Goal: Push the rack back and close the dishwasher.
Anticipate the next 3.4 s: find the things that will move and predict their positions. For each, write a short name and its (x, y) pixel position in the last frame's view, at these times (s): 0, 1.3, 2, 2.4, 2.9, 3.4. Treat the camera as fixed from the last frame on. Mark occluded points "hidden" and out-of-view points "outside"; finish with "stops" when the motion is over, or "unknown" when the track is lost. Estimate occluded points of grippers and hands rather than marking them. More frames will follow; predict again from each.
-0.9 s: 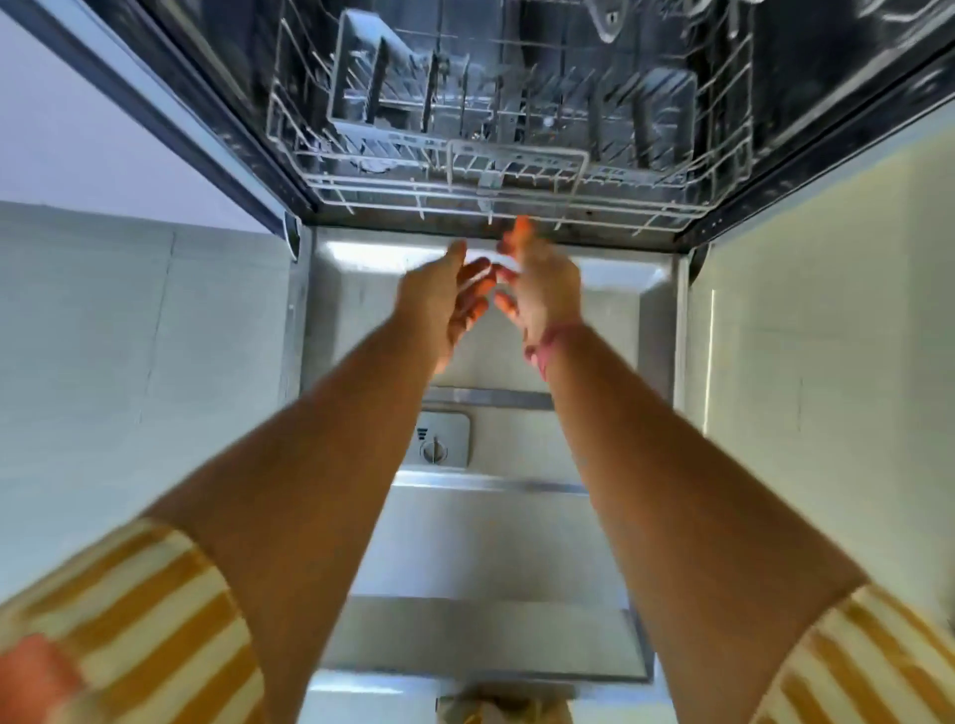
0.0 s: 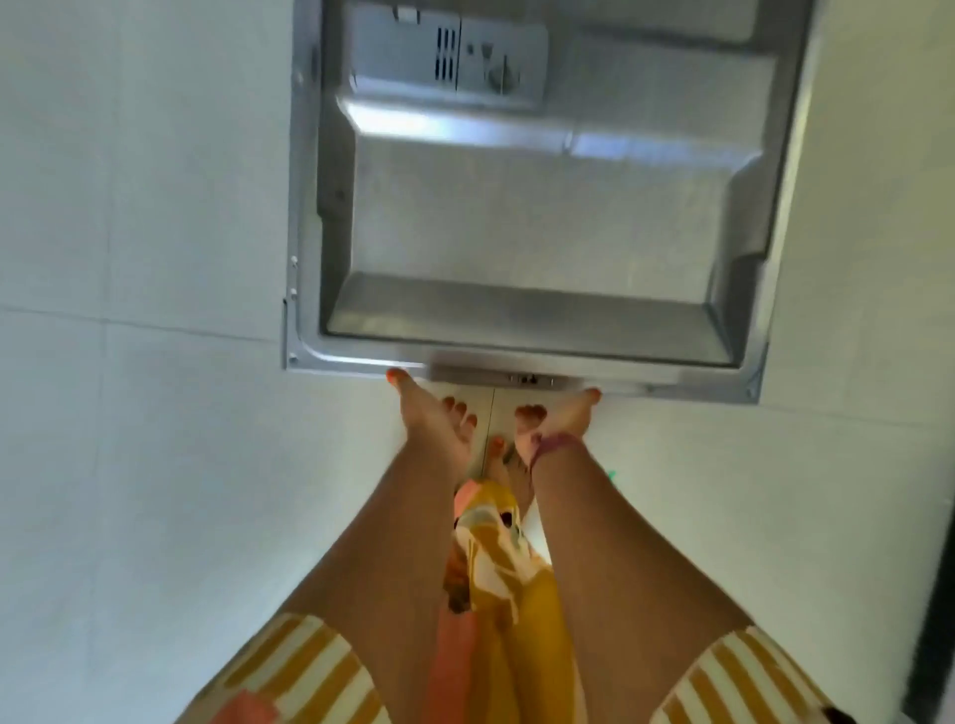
stainless steel dishwasher door: (545, 172) outside hidden hidden hidden hidden

